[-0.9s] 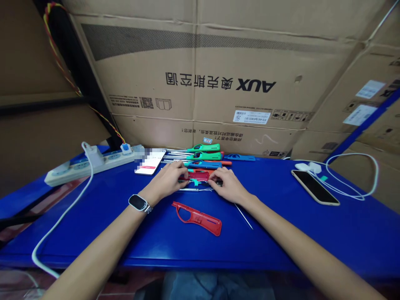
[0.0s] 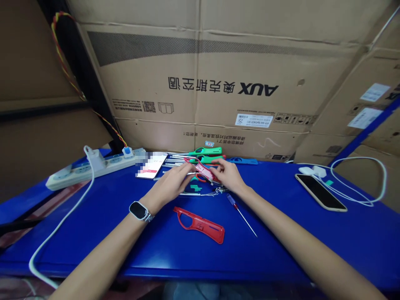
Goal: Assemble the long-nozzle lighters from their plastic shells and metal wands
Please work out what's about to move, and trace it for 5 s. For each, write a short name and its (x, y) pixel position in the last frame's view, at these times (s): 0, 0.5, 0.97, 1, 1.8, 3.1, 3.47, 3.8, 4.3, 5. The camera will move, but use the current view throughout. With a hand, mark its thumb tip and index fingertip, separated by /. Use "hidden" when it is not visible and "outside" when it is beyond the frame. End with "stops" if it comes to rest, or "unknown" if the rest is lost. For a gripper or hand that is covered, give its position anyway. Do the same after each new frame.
red plastic lighter shell half: (201, 224) (201, 224) (201, 224) (201, 224) (204, 223) (204, 205) stops
red plastic lighter shell half: (204, 172) (191, 185) stops
metal wand with wired igniter and gas tank: (193, 173) (198, 171) (196, 194) (196, 194) (192, 202) (192, 199) (193, 201) stops
left hand: (195, 176)/(196, 175) (193, 172)/(201, 168) (191, 189)/(195, 191) (190, 191)/(195, 193) (195, 227)/(193, 228) (198, 214)/(196, 217) (198, 214)/(196, 216) (198, 213)/(197, 214) (200, 208)/(201, 209) (197, 209)/(196, 216)
right hand: (211, 169)/(210, 165) (207, 186)/(209, 183) (211, 209)/(213, 202) (209, 215)/(213, 204) (215, 206)/(209, 204) (208, 199)/(207, 200) (208, 204)/(204, 205) (207, 205)/(203, 204) (207, 204)/(202, 204) (207, 203)/(206, 206)

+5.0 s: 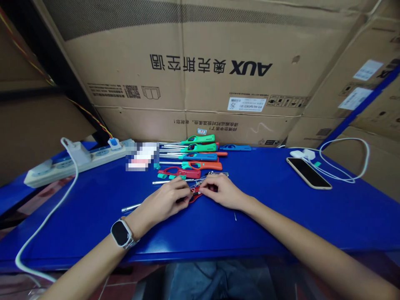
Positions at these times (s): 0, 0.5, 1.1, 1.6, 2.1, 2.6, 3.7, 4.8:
left hand: (191, 197)/(190, 203) (192, 197)/(193, 204) (191, 196)/(194, 201) (191, 196)/(193, 198) (191, 194)/(189, 200) (192, 196)/(191, 202) (196, 198)/(195, 200) (203, 197)/(202, 187)
right hand: (201, 190)/(200, 193) (202, 191)/(201, 193) (205, 191)/(199, 191) (205, 191)/(199, 190) (203, 193)/(199, 194) (201, 194)/(198, 194) (203, 183)/(202, 182) (211, 187)/(212, 186)

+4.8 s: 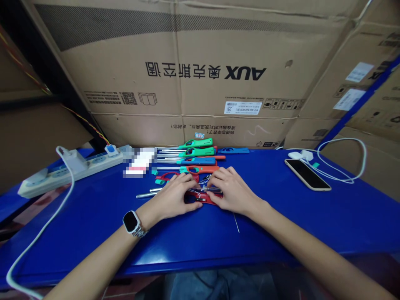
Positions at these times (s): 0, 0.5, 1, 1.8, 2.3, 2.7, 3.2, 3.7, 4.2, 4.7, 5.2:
left hand: (201, 203)/(200, 192) (201, 202)/(199, 194) (201, 201)/(199, 194) (200, 192)/(199, 193) (200, 192)/(199, 193) (201, 195)/(200, 195) (201, 203)/(202, 194) (202, 203)/(202, 193) (202, 204)/(201, 193) (204, 201)/(206, 193) (204, 201)/(205, 193)

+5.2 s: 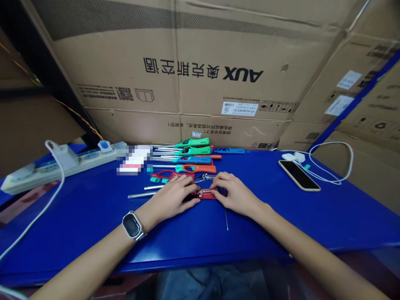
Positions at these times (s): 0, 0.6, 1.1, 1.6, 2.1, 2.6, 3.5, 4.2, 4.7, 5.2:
red plastic lighter shell half: (202, 195) (203, 195) (203, 193) (200, 194) (194, 194) (194, 196) (194, 195) (195, 195) (197, 194) (199, 194)
left hand: (199, 200)/(200, 192) (199, 198)/(202, 195) (197, 201)/(202, 195) (198, 201)/(204, 193) (185, 189)/(188, 192) (185, 190)/(185, 192) (182, 190)/(185, 195) (180, 196)/(182, 198) (183, 196)/(186, 198) (187, 200)/(189, 196)
right hand: (212, 191)/(210, 192) (216, 201)/(212, 200) (218, 195)/(212, 195) (206, 187)/(208, 190) (195, 190)/(194, 190) (195, 189)/(194, 191) (196, 190)/(194, 191) (199, 188)/(192, 186) (200, 188)/(193, 188) (199, 189)/(195, 190)

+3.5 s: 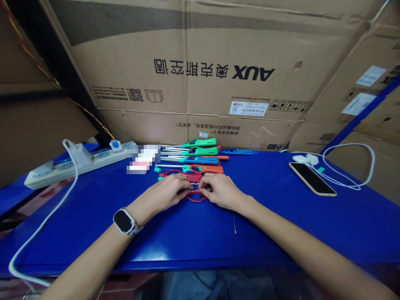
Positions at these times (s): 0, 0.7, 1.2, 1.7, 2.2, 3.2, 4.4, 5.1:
left hand: (189, 191)/(191, 195) (187, 196)/(189, 198) (190, 196)/(193, 198) (194, 201)/(196, 196) (195, 200)/(196, 198) (189, 196)/(192, 193) (187, 194)/(188, 198) (190, 193)/(189, 198)
right hand: (203, 191)/(201, 191) (206, 189)/(199, 187) (207, 189)/(200, 189) (206, 190)/(202, 191) (201, 190)/(203, 193) (210, 191)/(204, 194) (211, 189)/(208, 192) (212, 188)/(207, 191)

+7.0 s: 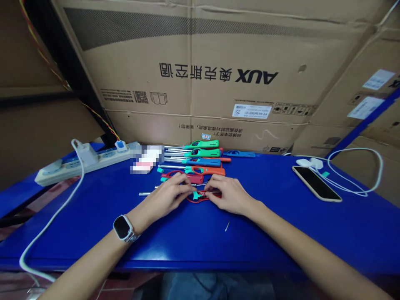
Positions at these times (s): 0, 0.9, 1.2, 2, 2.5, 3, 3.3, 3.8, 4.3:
left hand: (191, 191)/(197, 193) (192, 193)/(197, 194) (192, 194)/(193, 192) (193, 197)/(191, 201) (193, 197)/(190, 201) (193, 198)/(191, 201) (192, 197)/(191, 201) (177, 181)/(179, 183) (164, 174)/(166, 176)
right hand: (208, 192)/(206, 192) (208, 192)/(206, 193) (201, 193)/(202, 191) (200, 193)/(201, 195) (200, 193)/(200, 192) (199, 193)/(200, 194) (202, 195)/(199, 194) (202, 176)/(201, 176) (190, 178)/(194, 176)

